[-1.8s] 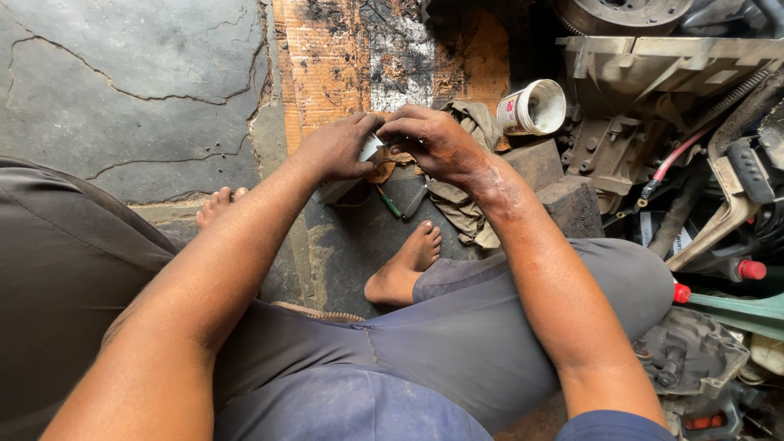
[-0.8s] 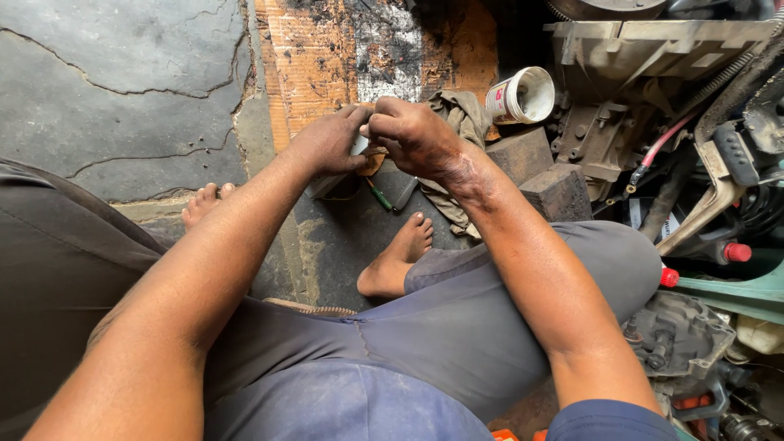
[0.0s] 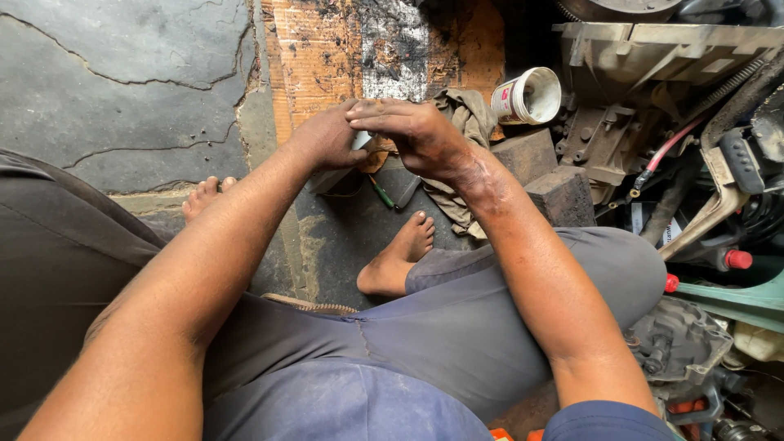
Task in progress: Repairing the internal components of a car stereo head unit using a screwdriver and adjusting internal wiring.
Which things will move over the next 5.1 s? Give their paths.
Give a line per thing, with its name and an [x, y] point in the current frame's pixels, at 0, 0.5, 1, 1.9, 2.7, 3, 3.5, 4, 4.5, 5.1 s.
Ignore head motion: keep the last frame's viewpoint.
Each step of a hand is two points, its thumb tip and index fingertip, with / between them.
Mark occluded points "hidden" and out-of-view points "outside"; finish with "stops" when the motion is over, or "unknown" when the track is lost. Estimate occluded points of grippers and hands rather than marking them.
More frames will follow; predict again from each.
car stereo head unit with black faceplate: [359, 140] [357, 141] [357, 142] [354, 143] [353, 139] [353, 139] [353, 139] [353, 140] [361, 141] [365, 124]
grey vented metal stereo cover: [333, 178] [331, 178] [332, 178] [331, 178] [330, 179] [331, 179] [329, 178] [330, 178] [336, 180] [341, 159]
right hand: [380, 133]/[352, 126] [369, 149]/[344, 134] [379, 134]/[347, 132] [356, 133]/[353, 116] [364, 140]/[358, 125] [370, 133]/[362, 126] [373, 137]/[359, 130] [367, 144]/[359, 131] [371, 135]/[364, 129] [215, 176]/[217, 174]

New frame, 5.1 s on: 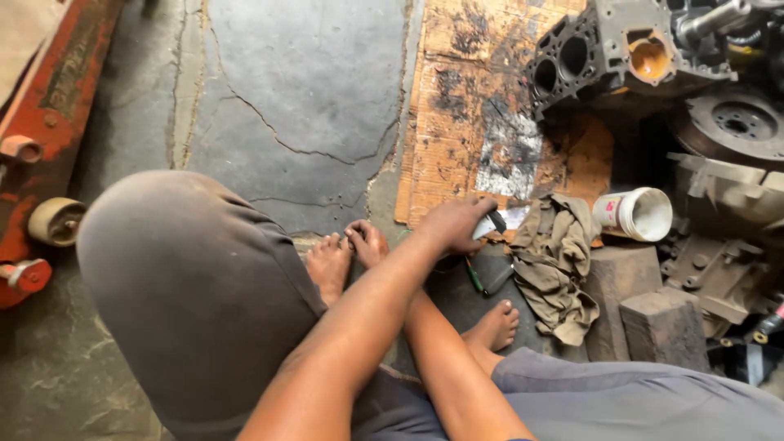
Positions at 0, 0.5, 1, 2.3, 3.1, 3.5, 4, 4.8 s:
car stereo head unit with black faceplate: [490, 224] [492, 222] [467, 217] [461, 224] [499, 191] [514, 207] [487, 416] [474, 422]
grey vented metal stereo cover: [461, 249] [465, 248] [446, 239] [425, 260] [431, 310] [430, 292] [438, 291] [463, 289]
left hand: [477, 245]/[490, 210] [476, 240]/[495, 201] [488, 202]/[479, 188] [484, 212]/[477, 190] [488, 131]/[490, 129] [446, 110]/[484, 133] [405, 298]/[438, 297] [429, 310]/[458, 323]
right hand: [345, 234]/[346, 232] [364, 289]/[354, 267] [472, 260]/[487, 242] [461, 254]/[469, 253] [446, 286]/[451, 286] [437, 269]/[448, 262] [450, 277]/[452, 262] [541, 391]/[568, 346]

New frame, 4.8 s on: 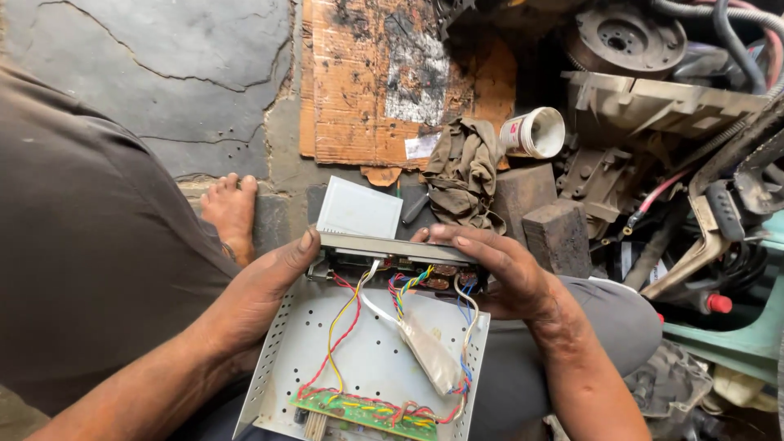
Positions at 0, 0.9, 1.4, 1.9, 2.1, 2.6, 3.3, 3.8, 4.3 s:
car stereo head unit with black faceplate: [374, 337] [376, 328] [383, 323] [385, 327] [387, 330] [382, 334] [375, 339] [379, 339] [249, 310]
left hand: [309, 232]/[355, 246] [298, 266]/[326, 216] [305, 283]/[327, 220] [312, 291]/[333, 227] [333, 301]/[334, 228] [324, 303]/[335, 233] [313, 315]/[335, 250] [313, 310]/[340, 251] [186, 299]/[189, 234]
right hand: [442, 296]/[454, 243] [437, 306]/[445, 238] [440, 309]/[455, 246] [447, 313]/[460, 248] [445, 314]/[461, 253] [458, 325]/[462, 250] [450, 323]/[455, 258] [463, 333]/[456, 239] [625, 234]/[668, 132]

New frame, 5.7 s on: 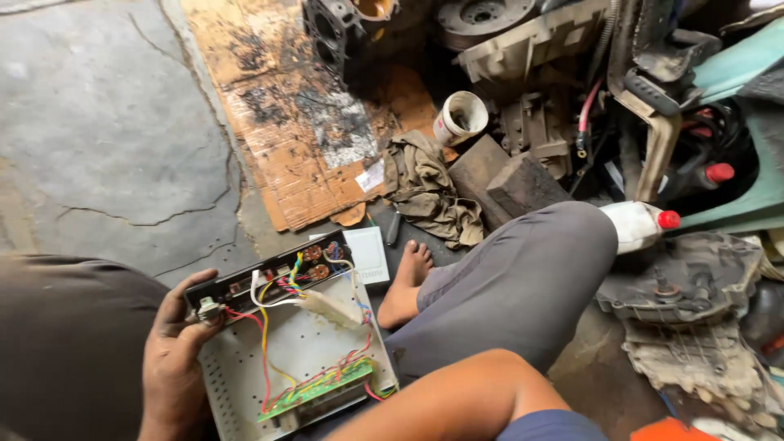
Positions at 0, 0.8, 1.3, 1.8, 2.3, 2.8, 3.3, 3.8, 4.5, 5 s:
car stereo head unit with black faceplate: [294, 341] [287, 366] [268, 344] [271, 363] [275, 347] [297, 334] [303, 327] [290, 330] [290, 331] [304, 328]
dark green-handled screwdriver: hidden hidden hidden hidden hidden [398, 177] [346, 261] [295, 276] [316, 272] [312, 266]
left hand: [210, 321]/[209, 271] [206, 346]/[211, 291] [179, 345]/[174, 296] [184, 372]/[174, 319] [199, 349]/[194, 300] [229, 340]/[231, 290] [243, 331]/[246, 283] [241, 339]/[252, 281] [241, 339]/[251, 284] [245, 337]/[252, 292]
right hand: [749, 175]/[754, 97] [383, 170]/[381, 160] [320, 291]/[316, 287] [304, 279]/[304, 278] [306, 296]/[304, 290] [397, 188]/[402, 153] [358, 271]/[377, 233] [318, 287]/[316, 265] [344, 276]/[343, 256] [342, 275]/[333, 260]

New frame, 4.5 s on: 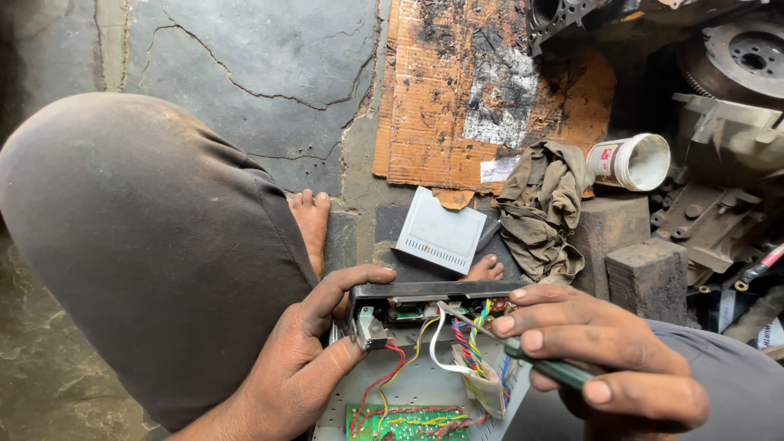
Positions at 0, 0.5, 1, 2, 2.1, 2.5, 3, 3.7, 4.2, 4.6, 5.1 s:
dark green-handled screwdriver: [529, 356] [530, 348] [520, 350] [540, 363] [529, 360] [523, 347] [493, 341] [492, 334] [493, 336] [494, 318] [490, 307]
right hand: [581, 399]/[596, 373] [576, 394]/[577, 369] [562, 395]/[557, 367] [544, 386]/[613, 373] [542, 391]/[599, 371] [541, 382]/[582, 349] [502, 376]/[540, 348] [493, 366]/[535, 335] [496, 370]/[539, 342] [500, 348]/[539, 312] [507, 334]/[537, 296]

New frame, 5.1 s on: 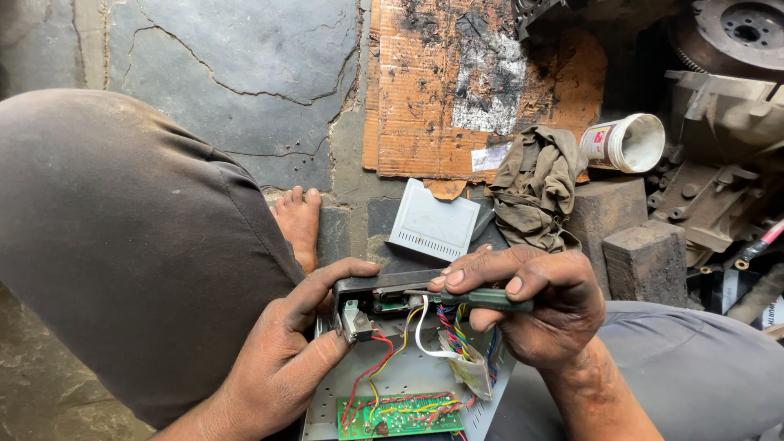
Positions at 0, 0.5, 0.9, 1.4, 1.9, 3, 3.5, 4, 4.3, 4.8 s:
dark green-handled screwdriver: [468, 298] [488, 329] [485, 315] [472, 297] [482, 284] hidden hidden hidden hidden hidden
right hand: [485, 324]/[514, 285] [507, 347]/[531, 334] [497, 337]/[523, 315] [500, 315]/[521, 276] [504, 297]/[523, 262] [540, 343]/[546, 307] [421, 305]/[407, 274] [420, 299]/[407, 275] [423, 300]/[410, 268] [446, 319]/[419, 305]

